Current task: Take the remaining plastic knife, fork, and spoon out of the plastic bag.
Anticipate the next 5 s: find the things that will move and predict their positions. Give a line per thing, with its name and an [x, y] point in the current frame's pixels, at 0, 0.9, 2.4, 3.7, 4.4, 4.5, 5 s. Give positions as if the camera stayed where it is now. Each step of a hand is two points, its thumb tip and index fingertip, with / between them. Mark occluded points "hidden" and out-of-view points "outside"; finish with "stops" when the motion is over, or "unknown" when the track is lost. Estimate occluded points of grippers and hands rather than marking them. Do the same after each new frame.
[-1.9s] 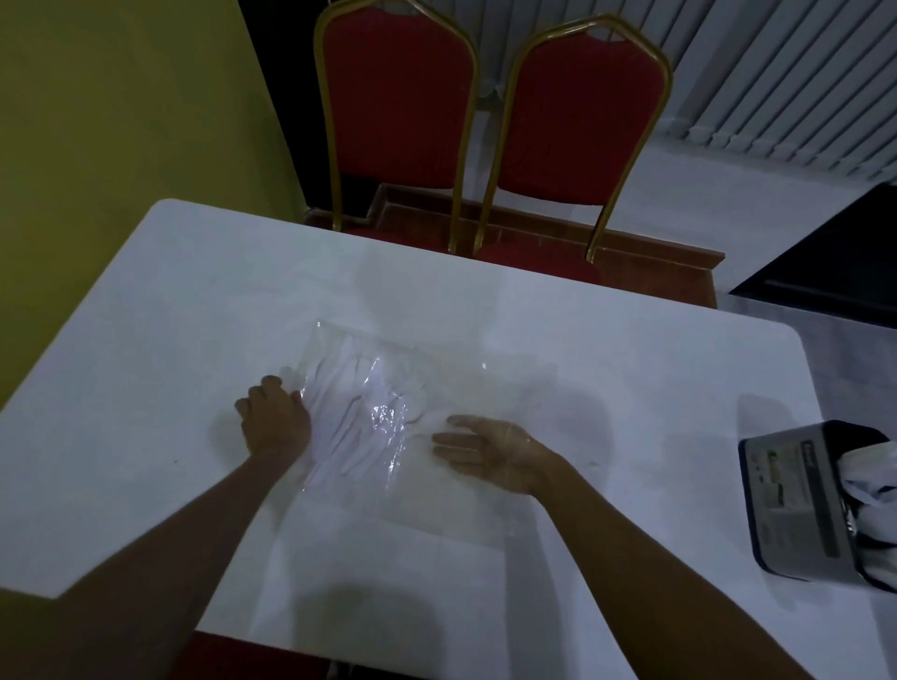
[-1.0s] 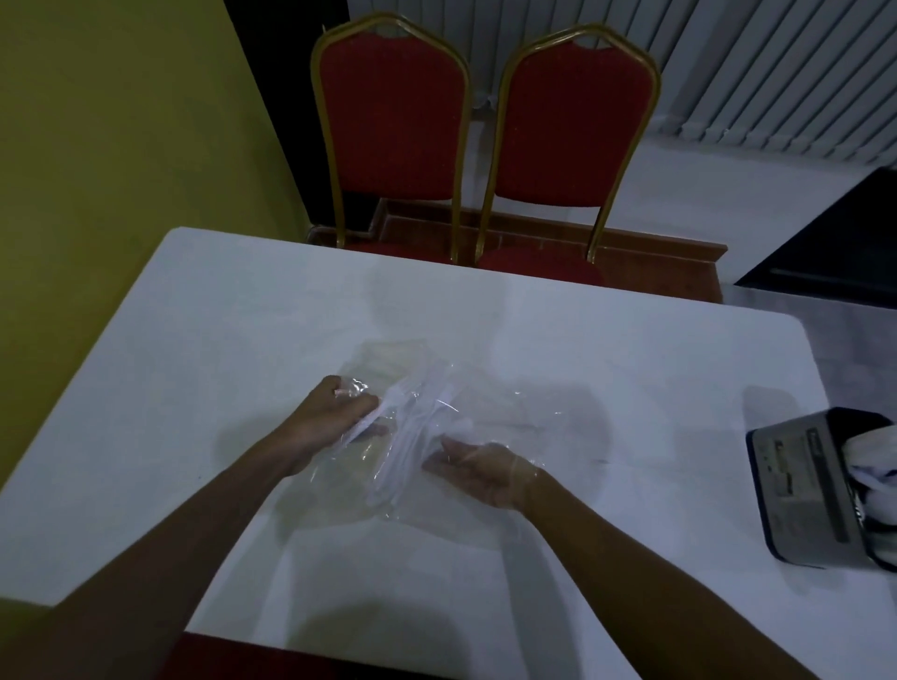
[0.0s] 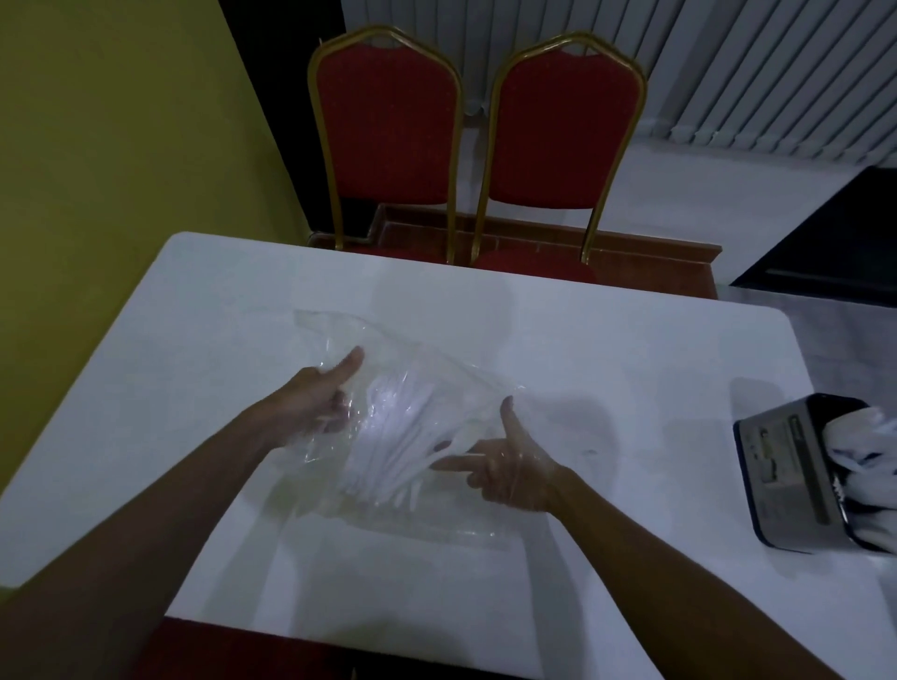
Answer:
clear plastic bag: [404, 428] [420, 446] [402, 446] [425, 440] [352, 440] [345, 432] [336, 439]
large bunch of white plastic cutlery: [390, 437] [420, 474] [596, 469] stops
small bunch of white plastic cutlery: hidden hidden [409, 460] [473, 458] [541, 445] [541, 445] [518, 450]
left hand: [364, 357]/[350, 394] [412, 459]/[391, 451] [365, 442]/[345, 428] [419, 426]/[411, 436] [326, 410]/[295, 438] [311, 405]/[244, 401] [434, 490]/[407, 433]
right hand: [508, 396]/[449, 451] [428, 459]/[419, 459] [484, 444]/[499, 456] [449, 441]/[455, 457] [535, 447]/[549, 445] [529, 453]/[559, 445] [503, 467]/[553, 431]

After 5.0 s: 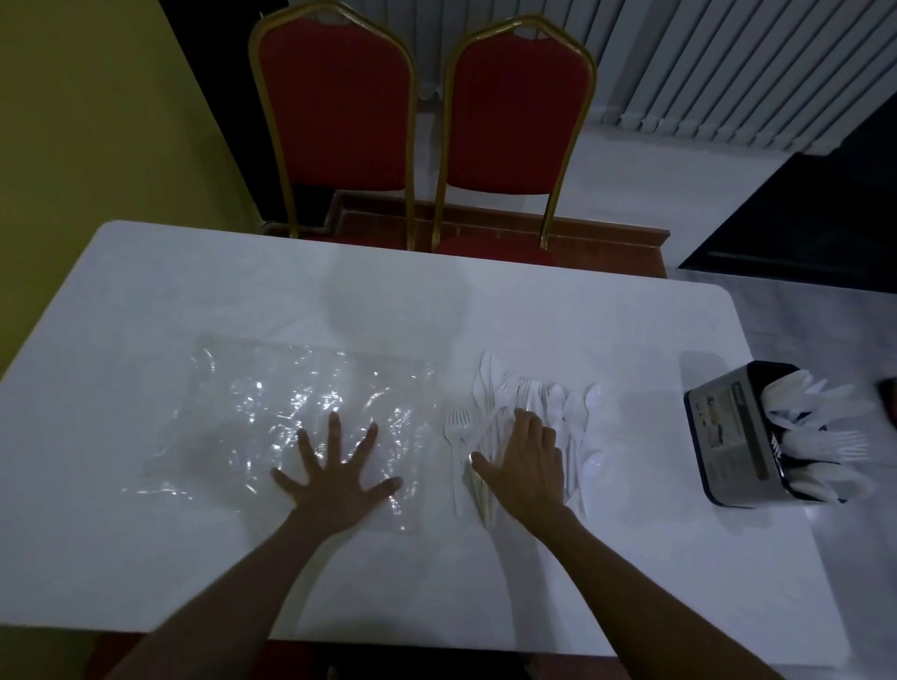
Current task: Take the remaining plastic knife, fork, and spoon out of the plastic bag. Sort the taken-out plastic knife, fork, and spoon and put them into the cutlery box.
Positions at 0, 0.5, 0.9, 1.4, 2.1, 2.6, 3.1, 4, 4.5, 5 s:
clear plastic bag: [297, 432] [188, 424] [205, 426] stops
bundle of white plastic knives: hidden hidden hidden hidden hidden hidden [512, 405] [542, 405] [532, 432] [546, 414]
left hand: [402, 477]/[372, 422] [308, 465]/[280, 410] [473, 456]/[461, 412] [465, 473]/[456, 426] [450, 448]/[439, 458] [433, 454]/[430, 455] [451, 429]/[434, 430] [496, 466]/[471, 459] [487, 415]/[476, 422] [509, 409]/[476, 407]
right hand: [470, 450]/[518, 411] [470, 461]/[501, 417] [502, 458]/[510, 427] [514, 458]/[527, 426] [507, 430]/[513, 435] [527, 401]/[533, 407] [479, 402]/[504, 384] [534, 404]/[545, 412] [500, 459]/[526, 444] [536, 425]/[550, 432]

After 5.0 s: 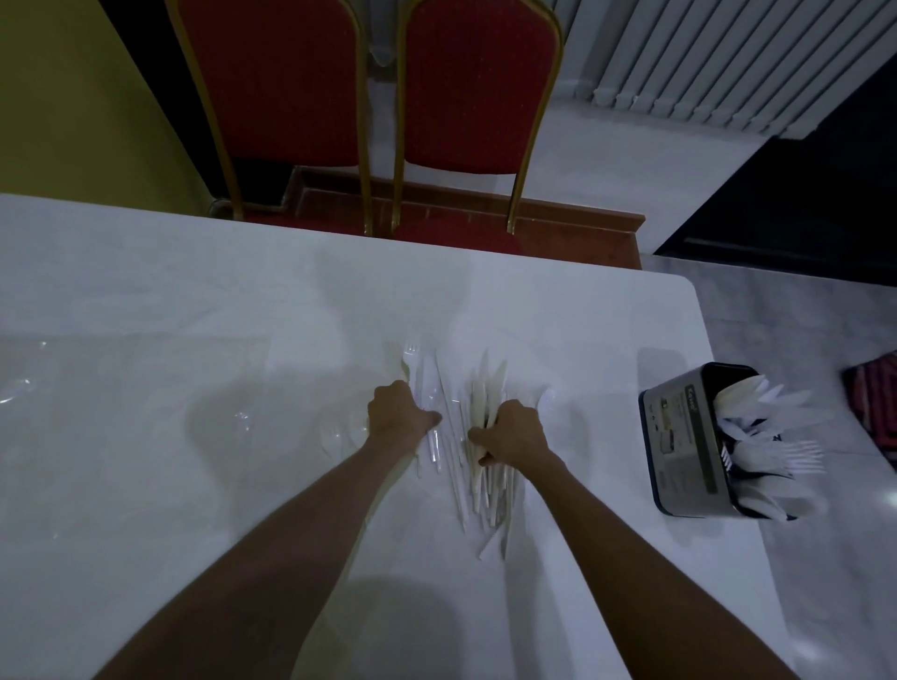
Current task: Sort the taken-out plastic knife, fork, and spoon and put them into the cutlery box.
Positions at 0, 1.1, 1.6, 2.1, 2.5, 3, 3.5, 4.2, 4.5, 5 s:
white plastic fork: hidden [388, 421] [387, 409] [358, 347] stops
bundle of white plastic knives: [485, 421] [458, 430] [453, 427] [456, 432] [454, 431] [465, 413] [477, 412] [493, 386] [643, 337] outside
small bundle of white plastic knives: hidden hidden hidden [398, 425] [396, 429] [397, 420] [405, 432] [372, 398] [487, 282] [728, 334]
left hand: [445, 414]/[411, 412] [371, 415]/[357, 421] [414, 403]/[380, 414] [400, 442]/[382, 430] [398, 444]/[379, 429] [394, 445]/[375, 431] [407, 450]/[386, 435] [395, 417]/[385, 412] [519, 320]/[510, 305] [762, 369]/[750, 359]
right hand: [474, 432]/[487, 441] [446, 446]/[470, 452] [444, 440]/[465, 445] [443, 446]/[462, 446] [439, 456]/[460, 453] [446, 446]/[466, 445] [454, 433]/[480, 439] [465, 421]/[481, 423] [614, 368]/[633, 369] outside

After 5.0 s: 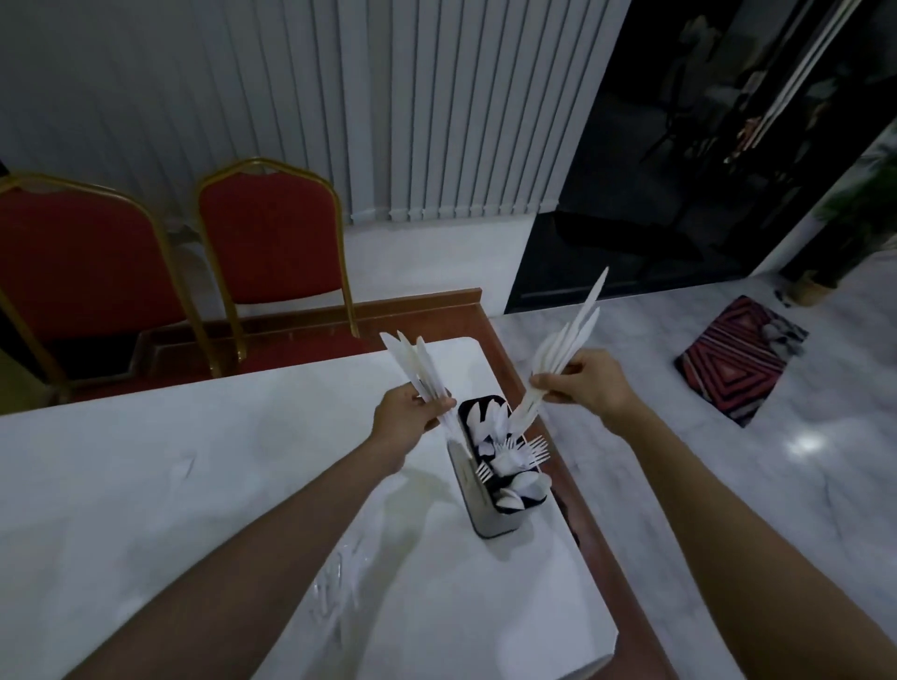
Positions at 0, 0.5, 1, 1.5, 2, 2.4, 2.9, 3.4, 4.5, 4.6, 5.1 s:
bundle of white plastic knives: [561, 353] [509, 385] [510, 394] [503, 404] [496, 412] [490, 414] [498, 420] stops
small bundle of white plastic knives: [425, 381] [470, 405] [483, 409] [484, 419] [484, 423] [484, 422] hidden hidden hidden hidden hidden
pair of white plastic knives: hidden hidden hidden hidden hidden hidden hidden hidden [233, 552] [218, 556] [209, 557]
few white plastic knives: hidden hidden hidden hidden hidden hidden hidden hidden [343, 518] [342, 513] [296, 534]
left hand: [453, 399]/[447, 394] [487, 422]/[475, 425] [490, 428]/[483, 426] [486, 438]/[477, 422] [486, 443]/[477, 416] [479, 433]/[479, 410] [348, 456]/[355, 434] [244, 563]/[230, 558] [255, 555]/[248, 560] [234, 563]/[233, 568] [217, 541]/[204, 548]
right hand: [535, 385]/[543, 381] [502, 415]/[512, 412] [511, 431]/[508, 414] [504, 425]/[517, 418] [499, 422]/[497, 408] [504, 408]/[507, 391] [405, 415]/[396, 403] [306, 537]/[305, 533] [335, 512]/[346, 513] [333, 506]/[345, 503] [284, 548]/[297, 541]

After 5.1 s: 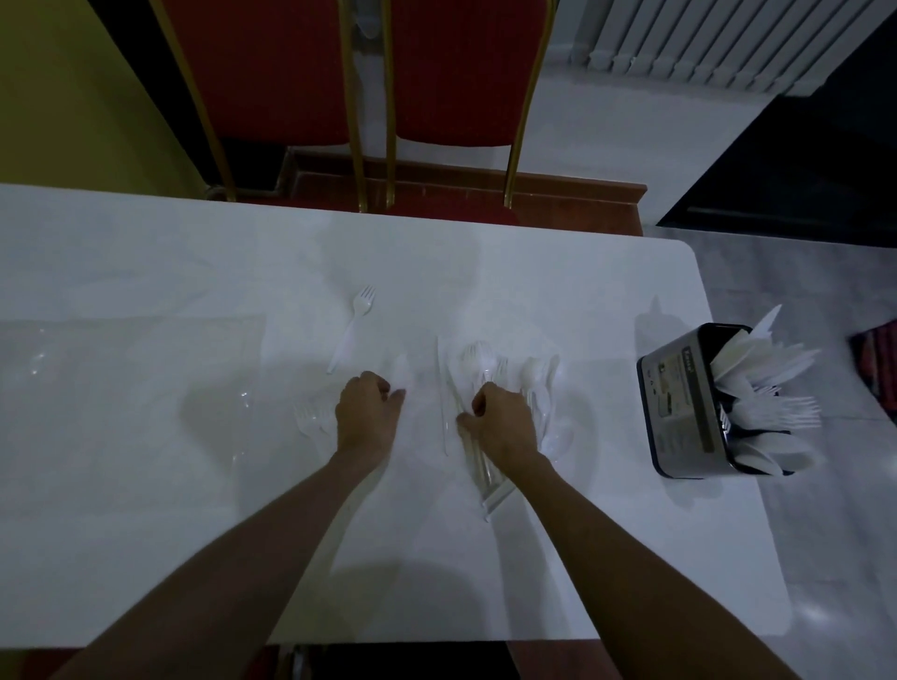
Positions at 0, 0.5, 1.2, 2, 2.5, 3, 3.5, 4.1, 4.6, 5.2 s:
large bunch of white plastic cutlery: [507, 418] [507, 418] [507, 418] [507, 418] [507, 418] [507, 418] [507, 418] [507, 418] [507, 418] [483, 413]
pair of white plastic knives: [390, 400] [379, 407] [426, 409] [395, 417] [417, 371] [707, 285] [767, 353] [756, 363] [756, 363] hidden
few white plastic knives: [474, 407] [472, 406] [488, 390] [467, 404] [540, 378] outside [794, 366] [785, 367] [785, 367] hidden
left hand: [400, 388]/[385, 389] [391, 402]/[382, 418] [443, 412]/[418, 402] [403, 425]/[393, 438] [438, 381]/[425, 385] [730, 317]/[722, 307] [756, 372]/[742, 369] [706, 373]/[722, 351] [495, 401]/[486, 377] [447, 433]/[440, 433]
right hand: [460, 416]/[474, 413] [466, 406]/[476, 413] [482, 411]/[495, 414] [468, 422]/[479, 424] [517, 391]/[529, 382] [867, 332]/[880, 335] [760, 384]/[799, 392] [824, 366]/[827, 332] [609, 388]/[585, 371] [504, 451]/[498, 429]

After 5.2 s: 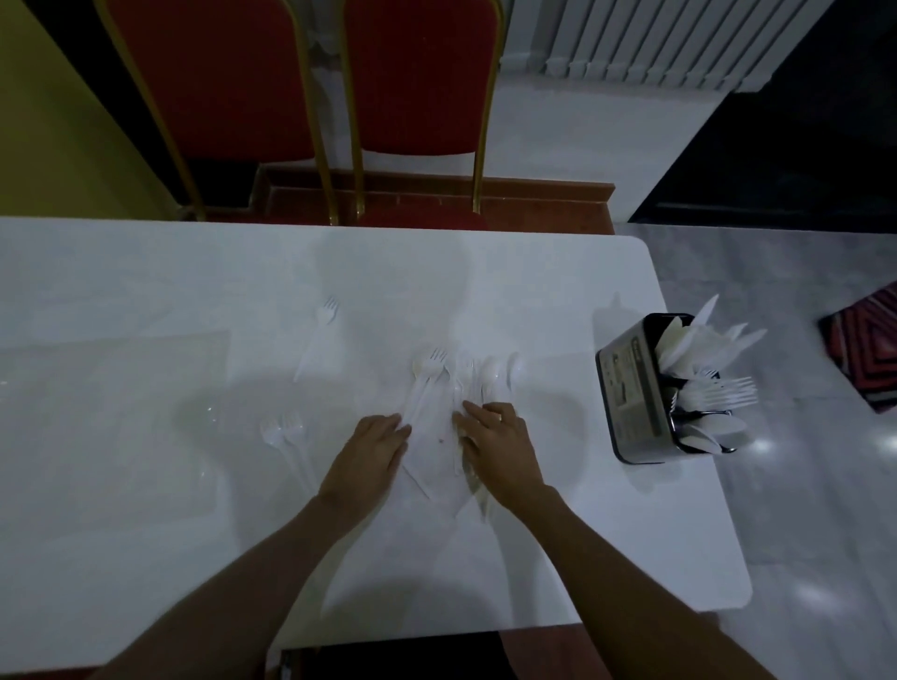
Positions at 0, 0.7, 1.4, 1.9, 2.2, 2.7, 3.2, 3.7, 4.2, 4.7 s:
white plastic fork and spoon: hidden [380, 409] [366, 423] [365, 427] [369, 429] [364, 443] [367, 450] [584, 243] [681, 272] [694, 306]
handful of white plastic knives: hidden hidden [464, 410] [463, 410] [453, 419] [458, 423] [491, 418] [733, 279] [827, 306] [761, 334]
left hand: [408, 434]/[405, 434] [387, 400]/[373, 409] [372, 419]/[366, 437] [372, 408]/[357, 434] [368, 421]/[365, 439] [392, 449]/[359, 452] [377, 460]/[370, 467] [604, 285]/[599, 278] [698, 310]/[694, 309] [699, 335]/[689, 330]
right hand: [468, 448]/[461, 428] [476, 408]/[480, 400] [464, 408]/[476, 409] [460, 407]/[472, 415] [448, 422]/[463, 428] [446, 431]/[469, 436] [469, 434]/[479, 429] [683, 310]/[694, 298] [777, 328]/[784, 328] [726, 351]/[740, 353]

